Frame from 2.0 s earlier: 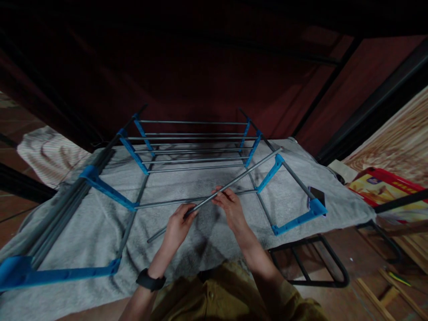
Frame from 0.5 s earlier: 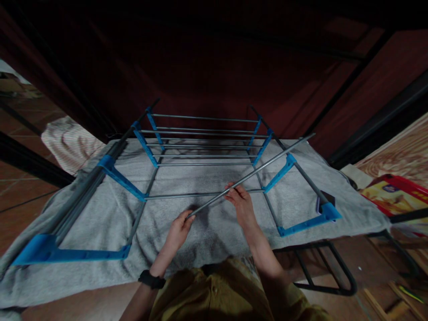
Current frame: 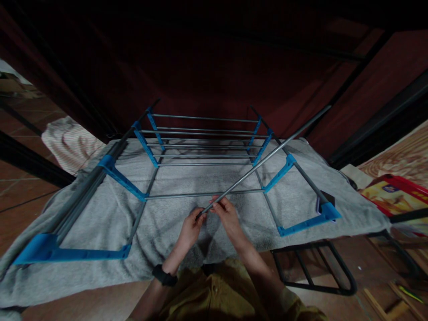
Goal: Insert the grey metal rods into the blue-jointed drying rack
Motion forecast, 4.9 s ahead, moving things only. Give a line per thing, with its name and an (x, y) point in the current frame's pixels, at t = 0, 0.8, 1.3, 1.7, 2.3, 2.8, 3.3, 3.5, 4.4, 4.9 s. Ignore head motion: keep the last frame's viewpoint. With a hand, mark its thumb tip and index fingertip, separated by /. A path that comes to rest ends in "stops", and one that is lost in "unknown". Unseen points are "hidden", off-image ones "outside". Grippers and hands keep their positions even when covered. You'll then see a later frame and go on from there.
grey metal rod: (259, 164) (258, 166) (258, 146) (229, 118) (177, 194) (186, 196) (195, 196) (196, 196) (208, 190) (208, 188)
left hand: (206, 215)/(208, 215) (209, 215)/(211, 212) (202, 208)/(202, 207) (202, 194)/(201, 188) (197, 187)/(197, 185) (199, 194)/(194, 194) (197, 196)/(194, 196) (196, 196)/(194, 196) (196, 185)/(194, 189) (196, 183)/(194, 187)
right hand: (214, 203)/(213, 200) (214, 206)/(214, 202) (227, 202)/(226, 198) (237, 203)/(232, 196) (250, 202)/(241, 193) (254, 192)/(247, 184) (255, 190)/(246, 183) (254, 190)/(247, 183) (241, 191)/(235, 185) (239, 191)/(235, 184)

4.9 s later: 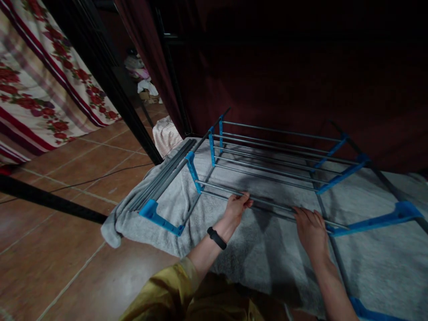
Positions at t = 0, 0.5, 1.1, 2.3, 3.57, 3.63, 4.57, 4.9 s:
left hand: (251, 192)/(247, 196) (251, 192)/(247, 196) (249, 195)/(247, 197) (247, 196)/(244, 196) (241, 206)/(247, 204) (242, 205)/(246, 204) (243, 205)/(248, 204) (218, 202)/(217, 198)

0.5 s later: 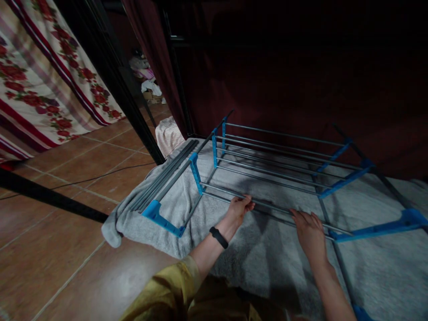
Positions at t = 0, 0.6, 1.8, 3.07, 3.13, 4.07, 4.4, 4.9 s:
left hand: (254, 195)/(250, 199) (252, 197)/(249, 199) (249, 199)/(246, 198) (243, 208)/(249, 206) (243, 207)/(248, 207) (245, 207)/(249, 206) (220, 204)/(219, 200) unknown

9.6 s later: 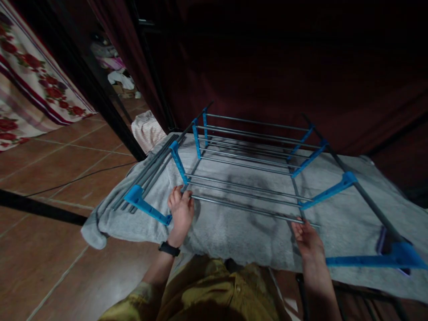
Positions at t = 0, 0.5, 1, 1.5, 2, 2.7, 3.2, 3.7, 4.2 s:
grey metal rod: (243, 207) (245, 203) (254, 201) (266, 196) (279, 184) (302, 153) (270, 126) (221, 183) (241, 201)
left hand: (191, 199)/(192, 194) (191, 206)/(192, 203) (196, 210)/(198, 207) (215, 214)/(215, 211) (232, 213)/(233, 209) (231, 205)/(233, 204) (233, 201)/(234, 198) (232, 189)/(230, 185) (230, 191)/(227, 195)
right hand: (304, 221)/(304, 222) (307, 205)/(308, 205) (301, 195)/(299, 193) (279, 194)/(279, 189) (263, 194)/(262, 188) (273, 191)/(272, 181) (257, 201)/(252, 193) (262, 211)/(253, 199) (279, 224)/(275, 216)

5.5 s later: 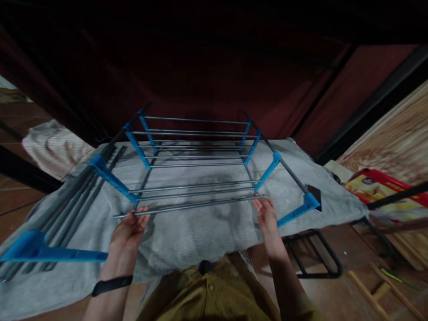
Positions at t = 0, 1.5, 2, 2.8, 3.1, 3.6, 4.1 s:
grey metal rod: (195, 205) (203, 204) (217, 206) stops
left hand: (137, 217)/(135, 212) (146, 214)/(147, 210) (144, 216)/(141, 214) (146, 218)/(144, 213) (149, 218)/(144, 213) (150, 217)/(149, 213) (151, 220)/(147, 217)
right hand: (261, 199)/(264, 198) (254, 199)/(257, 199) (255, 202)/(260, 203) (251, 201)/(256, 202) (247, 201)/(250, 201) (241, 202)/(244, 201) (241, 201)/(245, 201)

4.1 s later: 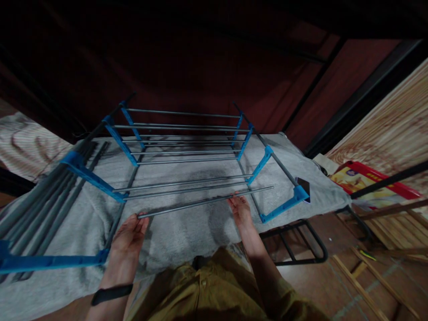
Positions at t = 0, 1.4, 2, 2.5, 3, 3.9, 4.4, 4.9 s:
grey metal rod: (209, 201) (205, 206) (188, 205) (184, 203) (162, 199) (138, 197) (131, 187) (140, 172)
left hand: (139, 219)/(136, 217) (157, 210)/(153, 217) (135, 203)/(137, 203) (142, 198)/(142, 195) (154, 199)/(152, 196) (150, 199)/(149, 194) (163, 201)/(161, 196) (181, 211)/(177, 207)
right hand: (234, 196)/(238, 196) (222, 205)/(227, 204) (239, 203)/(240, 203) (243, 209)/(245, 205) (234, 208)/(234, 206) (219, 217)/(219, 216) (205, 225)/(204, 223) (192, 234)/(191, 231)

